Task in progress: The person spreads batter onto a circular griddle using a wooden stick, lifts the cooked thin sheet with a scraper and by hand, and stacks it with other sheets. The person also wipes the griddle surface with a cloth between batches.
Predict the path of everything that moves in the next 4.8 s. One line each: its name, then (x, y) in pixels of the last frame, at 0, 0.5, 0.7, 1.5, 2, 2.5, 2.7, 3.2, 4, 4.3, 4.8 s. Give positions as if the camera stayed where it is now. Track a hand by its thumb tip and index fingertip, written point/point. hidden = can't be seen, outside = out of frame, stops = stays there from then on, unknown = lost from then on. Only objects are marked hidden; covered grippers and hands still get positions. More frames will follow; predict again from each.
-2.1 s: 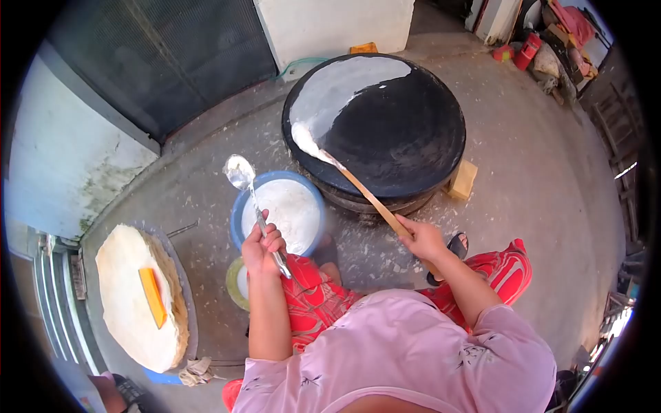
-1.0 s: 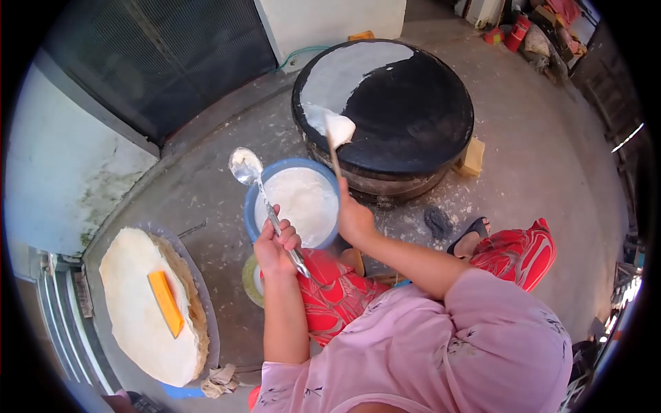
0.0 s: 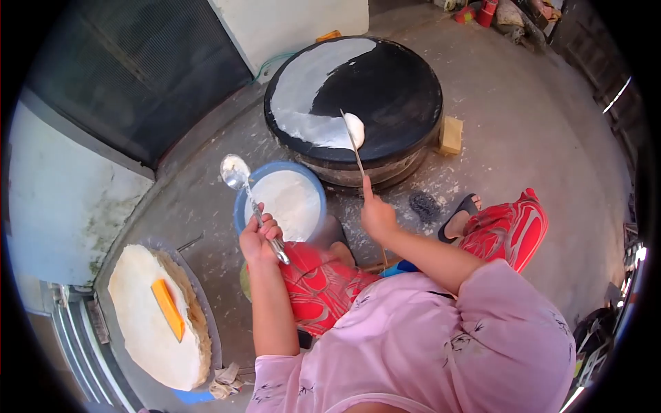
long wooden spreading stick: (358, 160) (365, 166) (398, 150) (431, 129) (444, 103) (434, 79) (440, 90) (425, 63) (413, 51) (411, 69) (418, 67)
metal ladle: (253, 204) (256, 203) (260, 200) (267, 194) (271, 188) (276, 183) (276, 179) (276, 175) (280, 166) (280, 166) (274, 178)
left hand: (254, 213)/(262, 203) (256, 213)/(264, 203) (259, 210)/(267, 200) (267, 202)/(273, 193) (271, 197)/(275, 187) (275, 189)/(279, 180) (275, 188)/(280, 178) (275, 184)/(281, 174) (279, 179)/(286, 168) (280, 178)/(286, 167) (274, 190)/(281, 178)
right hand: (369, 208)/(370, 177) (388, 206)/(382, 176) (411, 185)/(406, 162) (453, 158)/(445, 142) (467, 126)/(457, 111) (452, 94)/(441, 84) (466, 103)/(456, 95) (448, 74)/(436, 66) (424, 61)/(418, 55) (421, 73)/(415, 72) (427, 80)/(422, 76)

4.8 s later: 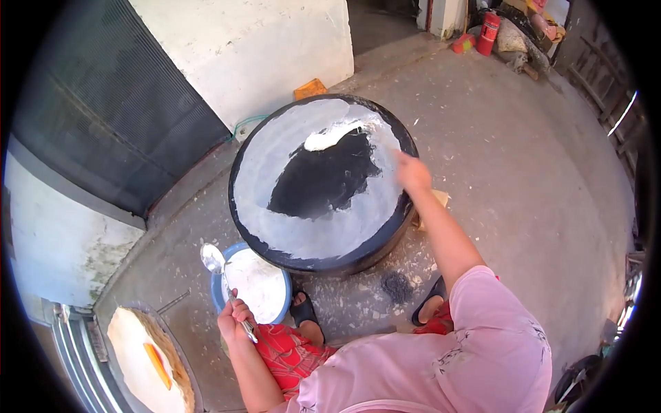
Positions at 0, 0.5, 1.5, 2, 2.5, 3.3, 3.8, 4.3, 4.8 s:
long wooden spreading stick: (390, 148) (340, 166) (334, 187) (318, 240) (326, 219) (361, 183) (388, 174) (389, 182) (398, 184)
right hand: (400, 166)/(395, 158) (351, 175)/(345, 168) (357, 195)/(351, 189) (330, 251)/(317, 239) (348, 241)/(337, 228) (381, 212)/(375, 195) (402, 205)/(401, 189) (413, 196)/(406, 192) (415, 206)/(412, 199)

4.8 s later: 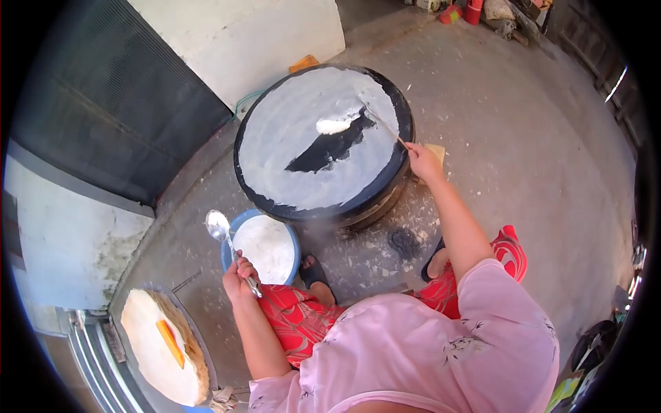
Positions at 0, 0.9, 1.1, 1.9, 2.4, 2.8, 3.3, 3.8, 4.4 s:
long wooden spreading stick: (391, 132) (362, 174) (328, 201) (373, 174) (403, 143) (396, 163) (374, 190) (375, 194) (337, 222)
metal ladle: (233, 252) (233, 253) (235, 253) (233, 255) (235, 254) (239, 256) (239, 270) (253, 267) (303, 218)
left hand: (236, 260)/(239, 252) (234, 260)/(238, 255) (235, 260)/(239, 254) (234, 260)/(238, 253) (234, 260)/(239, 253) (235, 260)/(245, 258) (240, 275)/(238, 268) (250, 283)/(248, 268) (311, 230)/(308, 219)
right hand: (410, 151)/(406, 146) (379, 194)/(367, 175) (355, 218)/(342, 206) (393, 202)/(385, 184) (418, 158)/(416, 152) (416, 177)/(412, 169) (397, 203)/(391, 195) (390, 211)/(385, 202) (351, 238)/(344, 229)

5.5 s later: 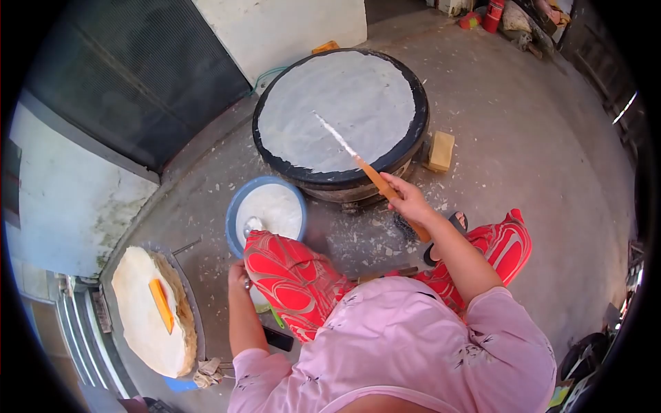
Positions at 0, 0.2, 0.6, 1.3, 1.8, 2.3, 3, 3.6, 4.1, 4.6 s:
long wooden spreading stick: (370, 172) (382, 161) (412, 138) (432, 129) (390, 148) (378, 124) (324, 115) (327, 131) (363, 98) (366, 123)
left hand: (246, 252)/(254, 250) (256, 249)/(262, 248) (224, 259)/(225, 252) (250, 265)/(238, 254) (250, 264)/(239, 252) (248, 266)/(237, 254) (246, 261)/(235, 250) stops
right hand: (391, 199)/(382, 173) (401, 190)/(395, 163) (424, 169)/(423, 151) (446, 154)/(443, 144) (412, 167)/(406, 156) (391, 147)/(388, 131) (341, 131)/(334, 124) (347, 136)/(340, 133) (373, 114)/(372, 109) (385, 132)/(380, 123)

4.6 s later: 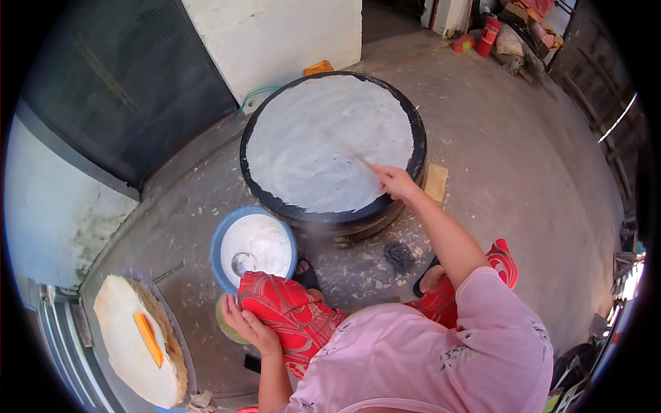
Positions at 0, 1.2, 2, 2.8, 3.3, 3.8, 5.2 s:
long wooden spreading stick: (364, 160) (406, 223) (427, 223) (438, 216) (419, 221) (399, 227) (302, 152)
right hand: (384, 170)/(378, 160) (411, 242)/(407, 227) (425, 242)/(422, 228) (430, 233)/(430, 218) (425, 257)/(429, 236) (414, 265)/(410, 244) (339, 168)/(336, 158)

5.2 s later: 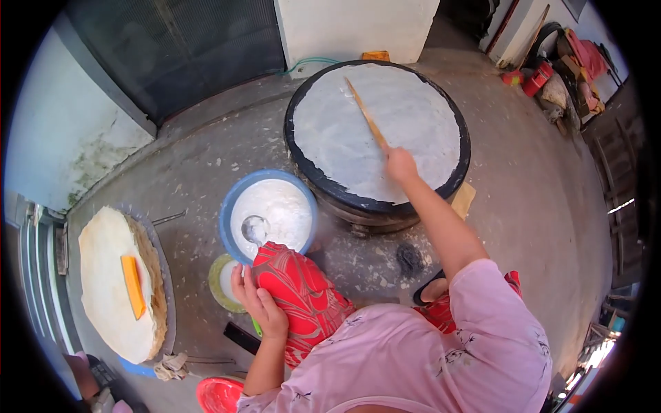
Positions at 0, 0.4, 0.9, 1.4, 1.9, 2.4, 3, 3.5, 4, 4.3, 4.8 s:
long wooden spreading stick: (375, 130) (376, 140) (376, 126) (373, 138) (383, 143) (312, 212) (300, 221) stops
yellow plastic scraper: (133, 287) (133, 287) (133, 287) (133, 287) (133, 287) (133, 287) (133, 287) (131, 287) (128, 284) (128, 282) (238, 218)
left hand: (262, 289)/(248, 268) (260, 288)/(247, 267) (258, 289)/(246, 268) (254, 292)/(242, 271) (254, 292)/(242, 271) (256, 291)/(243, 271) (211, 287)/(185, 278) (144, 294)/(139, 302) (137, 293)/(132, 299) (137, 294)/(135, 300) (224, 252)/(219, 239)
right hand: (390, 158)/(388, 148) (395, 162)/(390, 151) (390, 153)/(388, 139) (391, 163)/(388, 159) (403, 169)/(399, 159) (338, 232)/(331, 223) (345, 261)/(341, 247) (363, 268)/(361, 261) (369, 269)/(366, 262) (372, 271)/(367, 266) (351, 248)/(354, 223)

